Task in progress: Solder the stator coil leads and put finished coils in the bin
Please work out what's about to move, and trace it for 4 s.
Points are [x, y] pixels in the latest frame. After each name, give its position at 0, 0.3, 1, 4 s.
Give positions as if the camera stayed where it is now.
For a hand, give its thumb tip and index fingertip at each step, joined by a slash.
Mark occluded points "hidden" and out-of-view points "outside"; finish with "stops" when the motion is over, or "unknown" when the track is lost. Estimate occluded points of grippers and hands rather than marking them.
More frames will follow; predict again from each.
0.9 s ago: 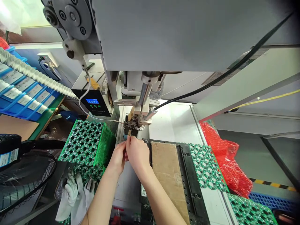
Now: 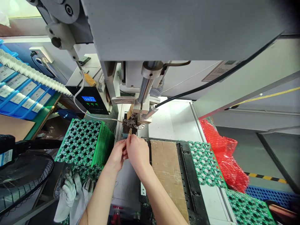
small metal scraper knife: [130, 133] [130, 133] [127, 136] [127, 185]
left hand: [131, 139]/[129, 146] [131, 140]/[128, 146] [129, 143]/[127, 151] outside
right hand: [130, 136]/[130, 143] [130, 136]/[129, 143] [128, 139]/[127, 145] outside

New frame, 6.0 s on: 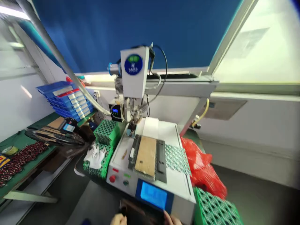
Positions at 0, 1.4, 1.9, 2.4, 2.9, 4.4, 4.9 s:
pair of white work gloves: [95, 156] [95, 156] [95, 156] [95, 156] [95, 156] [96, 148] [85, 155]
green circuit board panel: [102, 158] [102, 158] [102, 158] [102, 158] [102, 158] [102, 158] [100, 152]
left hand: [127, 207]/[125, 210] [130, 223]/outside outside [128, 224]/outside [126, 220]/outside [94, 151]/[89, 148] [87, 156]/[83, 155]
right hand: [159, 189]/[161, 187] [159, 207]/[158, 214] [148, 199]/[146, 204] [146, 207]/[145, 210] outside [124, 195]/[124, 202] [108, 137]/[111, 138]

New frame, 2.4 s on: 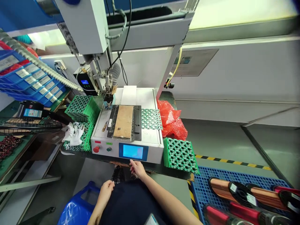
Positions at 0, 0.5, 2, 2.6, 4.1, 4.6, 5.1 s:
pair of white work gloves: [74, 133] [74, 133] [70, 131] [58, 140] [72, 129] stops
green circuit board panel: [82, 136] [82, 136] [82, 136] [76, 133] [124, 117] [124, 117] [125, 119]
left hand: [115, 179]/[113, 188] [112, 178]/[110, 186] [68, 134]/[63, 133] [60, 141]/[56, 141] [117, 122]/[116, 114] [120, 120]/[117, 114] [122, 121]/[118, 114]
right hand: [128, 164]/[128, 166] [137, 186]/[132, 183] [105, 163]/[106, 167] [81, 117]/[85, 117] [127, 111]/[133, 106] [129, 110]/[133, 107] [135, 103]/[137, 103]

